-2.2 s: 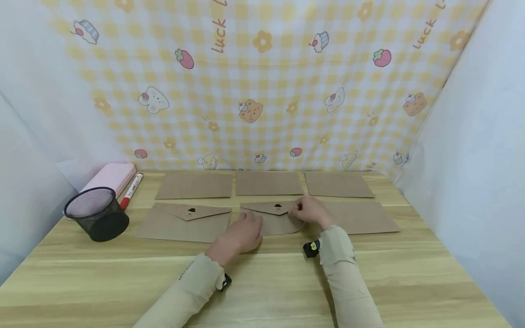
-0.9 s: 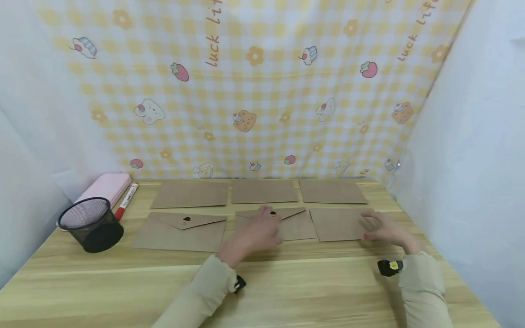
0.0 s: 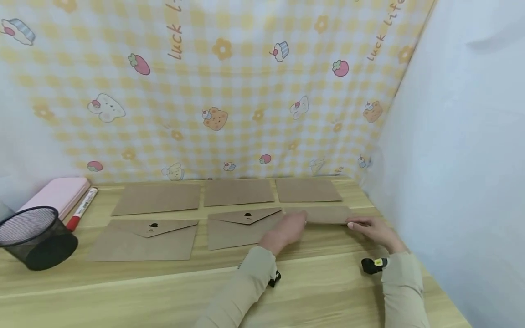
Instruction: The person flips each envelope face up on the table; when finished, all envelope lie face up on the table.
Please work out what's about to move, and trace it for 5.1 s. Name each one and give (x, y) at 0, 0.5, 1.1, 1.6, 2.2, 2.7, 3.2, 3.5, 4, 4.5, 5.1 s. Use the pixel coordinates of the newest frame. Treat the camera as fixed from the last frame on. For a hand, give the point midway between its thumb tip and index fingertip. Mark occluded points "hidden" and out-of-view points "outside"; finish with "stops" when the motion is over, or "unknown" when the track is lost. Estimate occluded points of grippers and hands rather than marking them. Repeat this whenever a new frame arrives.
brown paper envelope: (320, 216) (326, 216) (328, 213) (338, 210) (334, 220) (332, 221) (331, 224) (330, 224) stops
left hand: (303, 225) (294, 214) (297, 213) (303, 209) (309, 234) (311, 242) (311, 246) (312, 246) (309, 245) (285, 195) (287, 200)
right hand: (347, 224) (359, 217) (358, 212) (370, 203) (359, 214) (357, 214) (352, 217) (349, 218) (344, 216) (338, 195) (321, 198)

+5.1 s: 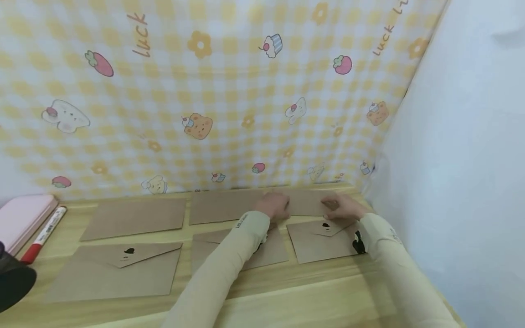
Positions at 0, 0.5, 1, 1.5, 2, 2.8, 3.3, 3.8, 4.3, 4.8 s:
brown paper envelope: (310, 202) (310, 197) (312, 194) (311, 187) (318, 174) (312, 197) (316, 201) stops
left hand: (283, 214) (284, 193) (282, 191) (282, 187) (291, 169) (291, 199) (277, 185) (197, 212) (193, 222) (197, 214)
right hand: (321, 209) (331, 199) (333, 196) (334, 186) (340, 163) (330, 190) (329, 182) (259, 200) (247, 212) (249, 205)

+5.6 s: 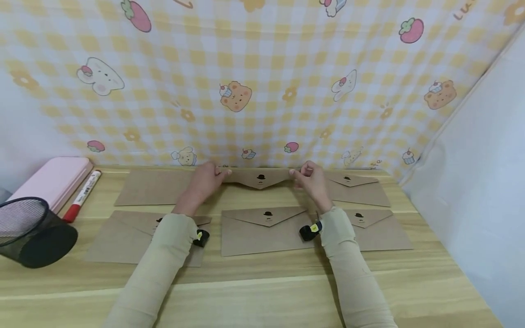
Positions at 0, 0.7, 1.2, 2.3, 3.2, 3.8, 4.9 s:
brown paper envelope: (162, 188) (162, 188) (162, 188) (162, 188) (162, 188) (162, 188) (172, 184)
left hand: (220, 175) (224, 167) (226, 159) (235, 186) (233, 181) (150, 195) (144, 196)
right hand: (293, 173) (296, 165) (297, 161) (284, 188) (282, 184) (220, 190) (193, 191)

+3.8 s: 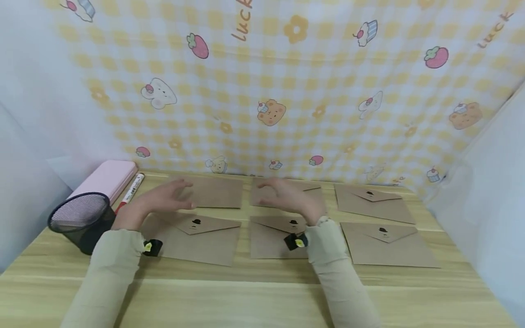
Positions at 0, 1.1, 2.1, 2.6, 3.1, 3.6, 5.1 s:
brown paper envelope: (203, 192) (206, 188) (204, 187) (205, 183) (205, 182) (206, 177) (206, 187)
left hand: (191, 196) (184, 198) (169, 184) (167, 180) (167, 180) (169, 175) (177, 183)
right hand: (253, 195) (226, 195) (237, 182) (238, 180) (240, 180) (241, 173) (233, 188)

